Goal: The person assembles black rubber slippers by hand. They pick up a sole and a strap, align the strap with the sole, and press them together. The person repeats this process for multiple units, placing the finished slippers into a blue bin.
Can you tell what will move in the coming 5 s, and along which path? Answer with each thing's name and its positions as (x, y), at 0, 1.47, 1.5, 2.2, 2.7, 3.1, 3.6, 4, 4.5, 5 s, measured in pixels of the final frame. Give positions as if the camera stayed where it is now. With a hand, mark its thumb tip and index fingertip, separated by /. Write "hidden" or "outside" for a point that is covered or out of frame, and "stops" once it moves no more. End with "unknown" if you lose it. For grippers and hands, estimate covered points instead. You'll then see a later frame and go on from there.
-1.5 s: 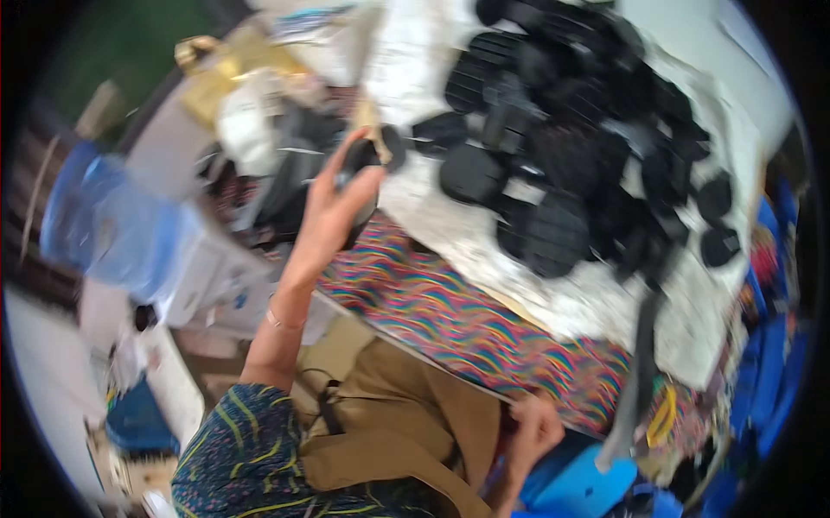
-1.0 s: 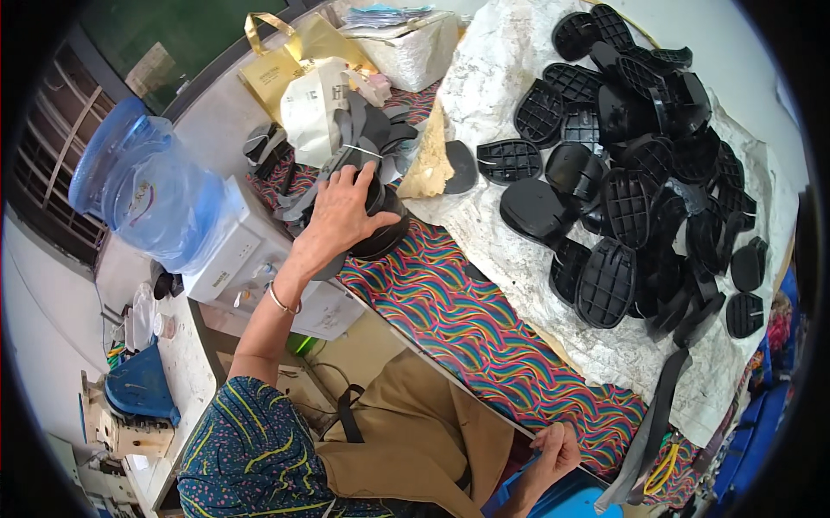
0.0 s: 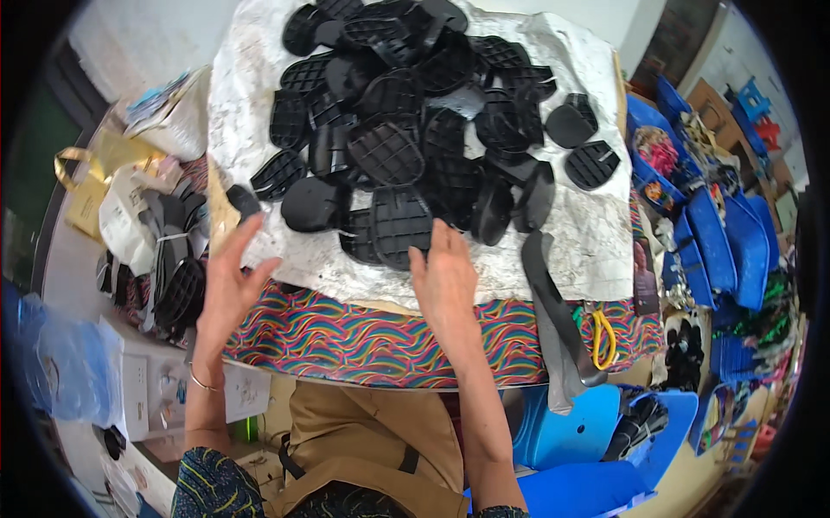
black plastic heel piece: (534, 198) (519, 190) (517, 189) (518, 189) (524, 195) (471, 188) (408, 316) (402, 312) (399, 318) (411, 320)
black and gray wrapping strip: (555, 308) (561, 322) (561, 322) (561, 320) (561, 320) (561, 320) (561, 320) (555, 311) (582, 298) (564, 322)
left hand: (272, 259)/(260, 219) (520, 180)/(523, 163) (519, 179)/(522, 163) (516, 183)/(519, 163) (520, 205)/(526, 175) (448, 210)/(442, 178) (374, 336)/(392, 347) (375, 340)/(377, 344) (378, 335)/(379, 315) (412, 324)/(419, 304)
right hand: (420, 249)/(440, 218) (525, 253)/(552, 252) (525, 253)/(554, 250) (561, 211)/(559, 201) (559, 213)/(555, 205) (553, 212)/(562, 208) (533, 212)/(538, 194) (535, 311)/(549, 290) (573, 305)/(586, 289) (567, 365)/(564, 353)

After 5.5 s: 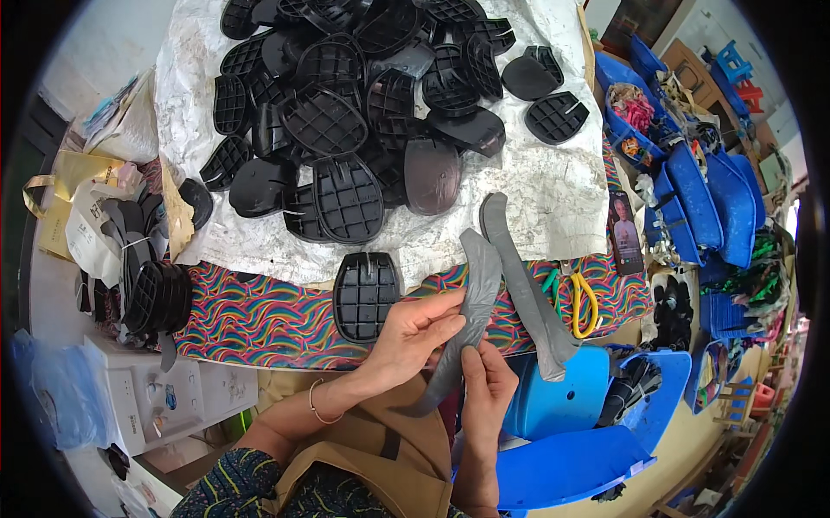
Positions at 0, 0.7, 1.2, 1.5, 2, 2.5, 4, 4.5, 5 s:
black and gray wrapping strip: (472, 317) (465, 326) (463, 332) (462, 333) (454, 335) (450, 334) (435, 380) (401, 414) (438, 365)
left hand: (464, 315)/(482, 295) (453, 331)/(467, 301) (453, 338)/(468, 289) (455, 333)/(471, 290) (448, 335)/(469, 297) (454, 318)/(463, 305) (426, 390)/(441, 389) (369, 402)/(367, 397) (361, 286)/(339, 261)
right hand: (466, 351)/(464, 336) (473, 320)/(477, 313) (473, 322)/(478, 314) (472, 321)/(477, 313) (469, 319)/(469, 317) (461, 326)/(464, 325) (468, 352)/(457, 336) (520, 440)/(486, 433) (441, 342)/(435, 335)

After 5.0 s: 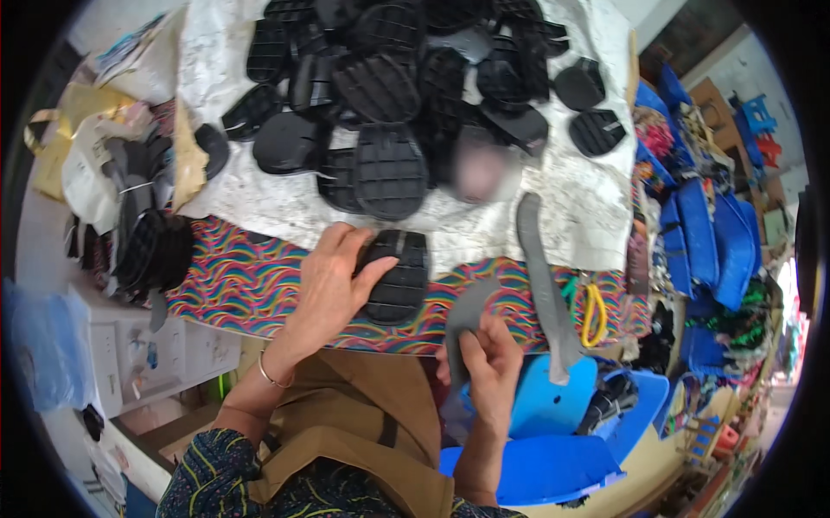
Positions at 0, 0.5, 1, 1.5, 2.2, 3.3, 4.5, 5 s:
black plastic heel piece: (393, 276) (384, 308) (391, 326) (415, 340) (418, 337) (440, 311) (392, 366) (386, 389)
black and gray wrapping strip: (458, 356) (459, 321) (477, 319) (462, 329) (457, 327) (463, 323) (420, 376) (432, 383)
left hand: (388, 264)/(369, 235) (389, 293)/(370, 261) (389, 302)/(405, 283) (421, 315)/(432, 296) (421, 311)/(432, 298) (428, 282)/(436, 264) (363, 368)/(405, 320) (357, 391)/(416, 342)
right hand: (465, 333)/(458, 325) (460, 279)/(452, 276) (472, 314)/(466, 310) (459, 324)/(463, 299) (457, 327)/(462, 298) (455, 359)/(453, 333) (432, 376)/(425, 349) (485, 372)/(487, 371)

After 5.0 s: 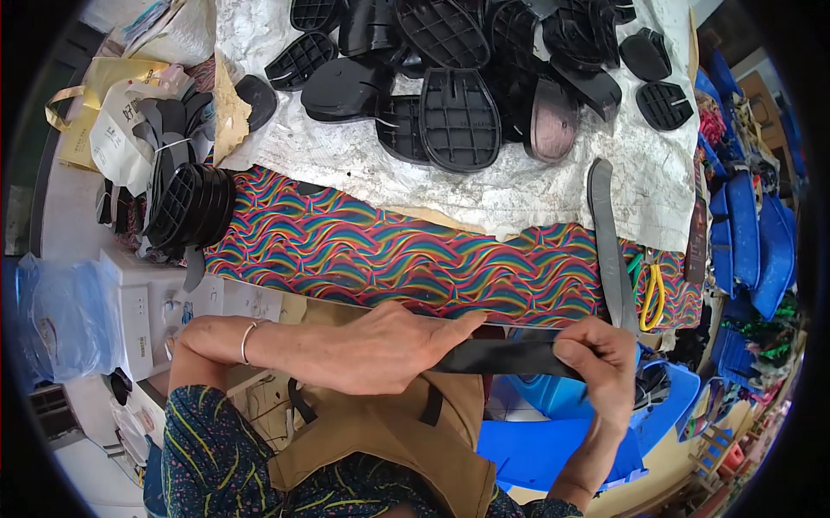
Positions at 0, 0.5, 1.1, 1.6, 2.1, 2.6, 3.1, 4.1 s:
black plastic heel piece: (441, 360) (421, 364) (450, 333) (478, 308) (501, 285) (517, 285) (537, 293) (502, 294)
black and gray wrapping strip: (493, 356) (475, 347) (494, 306) (511, 256) (524, 235) (532, 249) (558, 272) (515, 257)
left hand: (410, 361)/(481, 309) (434, 362)/(452, 335) (455, 314)/(461, 268) (486, 279)/(501, 242) (505, 261)/(519, 222) (516, 267)/(529, 228) (515, 302)/(538, 278) (505, 279)/(498, 237)
right hand: (550, 348)/(551, 347) (535, 357)/(543, 341) (491, 357)/(499, 349) (520, 314)/(514, 299) (504, 326)/(512, 296) (498, 336)/(509, 300) (497, 343)/(509, 303) (532, 298)/(527, 278)

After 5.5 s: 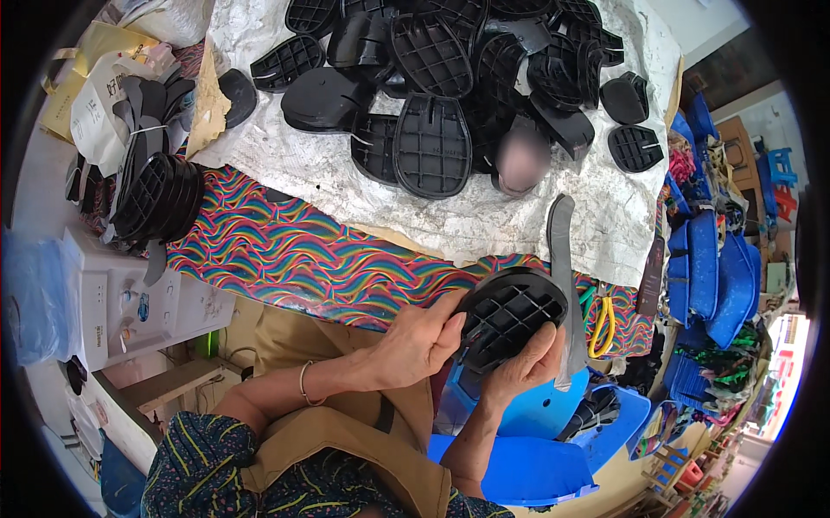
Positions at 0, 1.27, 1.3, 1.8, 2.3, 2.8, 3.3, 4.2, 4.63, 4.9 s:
black plastic heel piece: (508, 319) (466, 332) (458, 329) (420, 350) (415, 333) (430, 320) (445, 285) (456, 293) (449, 305) (450, 317)
black and gray wrapping strip: (534, 277) (494, 289) (486, 284) (456, 313) (452, 291) (456, 276) (461, 238) (456, 291) (449, 304) (450, 316)
left hand: (464, 316)/(472, 296) (474, 313)/(488, 250) (474, 316)/(488, 249) (443, 347)/(485, 278) (442, 323)/(479, 259) (442, 305)/(461, 243) (441, 272)/(434, 213) (436, 298)/(470, 276) (428, 314)/(473, 254) (432, 321)/(472, 249)
right hand: (555, 326)/(532, 317) (510, 329)/(495, 309) (507, 329)/(491, 308) (469, 321)/(458, 312) (478, 319)/(468, 297) (475, 315)/(476, 285) (465, 329)/(454, 298) (468, 300)/(489, 273) (473, 326)/(494, 301) (450, 331)/(468, 302)

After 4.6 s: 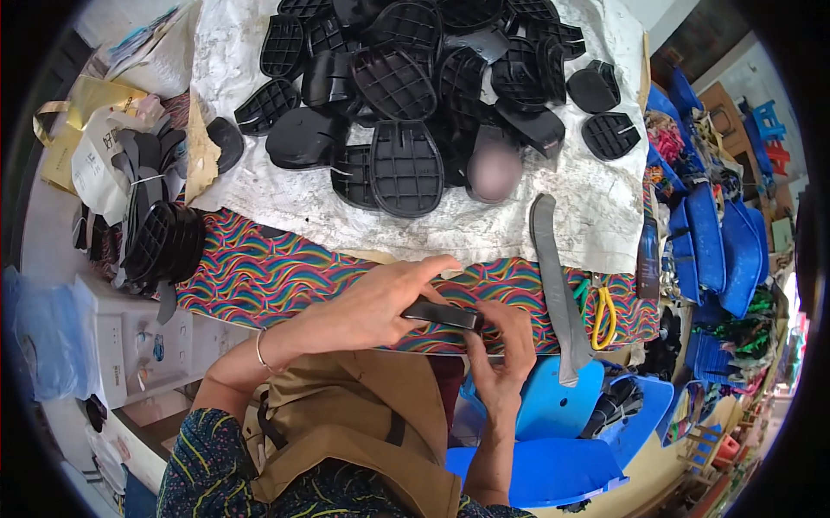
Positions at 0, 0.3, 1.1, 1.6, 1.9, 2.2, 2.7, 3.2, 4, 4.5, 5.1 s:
black plastic heel piece: (441, 316) (442, 327) (436, 325) (423, 310) (435, 309) (434, 309) (429, 307) (434, 306) (447, 308) (444, 297) (446, 297)
black and gray wrapping strip: (441, 315) (442, 326) (438, 325) (425, 300) (438, 304) (436, 301) (432, 292) (440, 294) (428, 273) (443, 295) (446, 293)
left hand: (422, 326)/(457, 264) (427, 333)/(455, 260) (423, 331)/(446, 243) (412, 312)/(410, 256) (415, 311)/(423, 280) (419, 310)/(424, 281) (410, 293)/(402, 262) (415, 297)/(414, 277) (444, 311)/(426, 265) (417, 305)/(438, 270) (425, 302)/(442, 280)
right hand: (469, 333)/(484, 307) (445, 341)/(458, 310) (425, 335)/(427, 298) (435, 316)/(440, 287) (433, 317)/(440, 288) (434, 313)/(440, 285) (440, 308)/(444, 281) (441, 309)/(448, 282) (490, 303)/(481, 282) (460, 307)/(465, 285) (463, 307)/(472, 290)

